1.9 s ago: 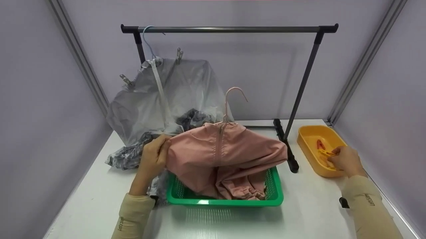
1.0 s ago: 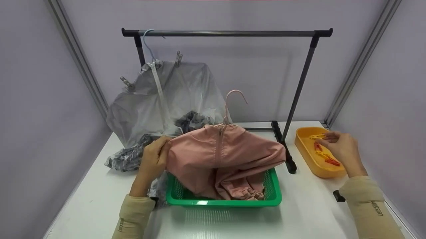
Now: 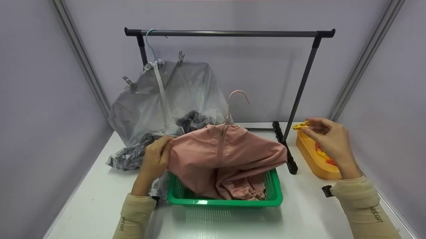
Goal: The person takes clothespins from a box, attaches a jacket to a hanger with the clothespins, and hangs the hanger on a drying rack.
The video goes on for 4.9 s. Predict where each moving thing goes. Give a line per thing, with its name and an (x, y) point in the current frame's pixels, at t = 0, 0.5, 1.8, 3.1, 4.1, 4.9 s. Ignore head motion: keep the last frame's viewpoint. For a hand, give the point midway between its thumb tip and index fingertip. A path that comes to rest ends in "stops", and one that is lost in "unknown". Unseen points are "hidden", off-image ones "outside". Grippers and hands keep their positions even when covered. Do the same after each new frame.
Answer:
yellow clothespin: (302, 125) (288, 122) (258, 123) (227, 131) (211, 133) (205, 133)
right hand: (303, 126) (293, 122) (263, 125) (233, 131) (215, 132) (210, 133)

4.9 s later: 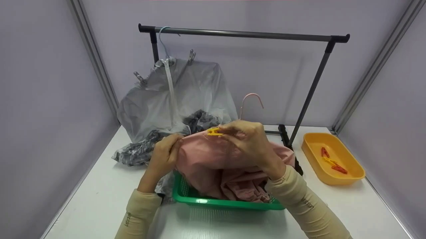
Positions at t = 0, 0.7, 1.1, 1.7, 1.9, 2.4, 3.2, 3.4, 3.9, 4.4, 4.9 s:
right hand: (219, 132) (218, 133) (215, 132) (214, 133) (214, 132) (213, 133) (207, 132) (207, 132) (208, 132) (208, 132) (213, 134)

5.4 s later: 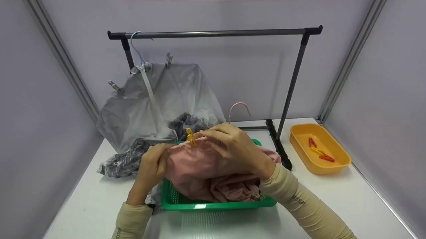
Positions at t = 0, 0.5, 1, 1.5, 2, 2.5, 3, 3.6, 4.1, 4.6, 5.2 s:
yellow clothespin: (190, 137) (189, 136) (187, 134) (183, 131) stops
left hand: (171, 149) (170, 149) (167, 148) stops
right hand: (204, 138) (218, 135) (243, 129) (270, 119) (291, 116) (307, 125) (319, 143) (321, 156) (321, 161) (320, 164) (322, 155)

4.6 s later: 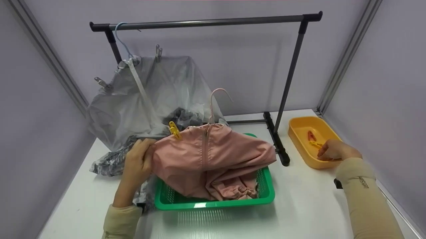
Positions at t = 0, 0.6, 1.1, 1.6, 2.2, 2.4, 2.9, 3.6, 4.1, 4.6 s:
yellow clothespin: (317, 145) (317, 145) (317, 145) (317, 145) (317, 145) (317, 144) (316, 142) (309, 127) (296, 125) (285, 122)
right hand: (318, 159) (321, 149) (322, 154) (323, 156) (324, 156) (323, 153) (321, 144) (312, 131) (299, 126) (289, 123)

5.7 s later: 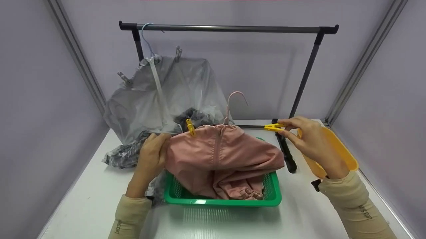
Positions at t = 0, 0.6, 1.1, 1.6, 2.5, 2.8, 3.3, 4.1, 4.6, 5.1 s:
yellow clothespin: (191, 127) (191, 127) (192, 128) (192, 129) (192, 129) (192, 128) (192, 128) (192, 125) (192, 123) (195, 119)
yellow clothespin: (274, 127) (259, 135) (257, 137) (257, 138) (255, 138) (255, 136) (255, 135) (255, 126) (255, 122) (257, 119)
left hand: (169, 140) (169, 140) (170, 140) (170, 140) (169, 139) (168, 139) (169, 140) (177, 141) (177, 140) (180, 134)
right hand: (278, 129) (263, 135) (262, 136) (260, 137) (256, 138) (255, 135) (258, 144) (260, 135) (259, 131) (261, 127)

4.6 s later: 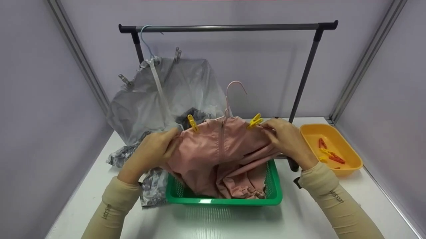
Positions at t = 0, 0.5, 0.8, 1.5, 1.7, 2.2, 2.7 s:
pink jacket on pink hanger: (222, 157) (223, 155) (223, 153) (219, 143) (216, 136) (212, 129) hidden
yellow clothespin: (192, 123) (195, 119) (195, 115) (187, 98) (181, 90) (173, 81) hidden
yellow clothespin: (256, 121) (257, 118) (257, 116) (253, 96) (247, 86) (241, 71) hidden
left hand: (178, 140) (181, 134) (180, 129) (173, 112) (169, 107) (161, 98) unknown
right hand: (260, 129) (261, 126) (261, 124) (270, 119) (269, 124) (267, 138) unknown

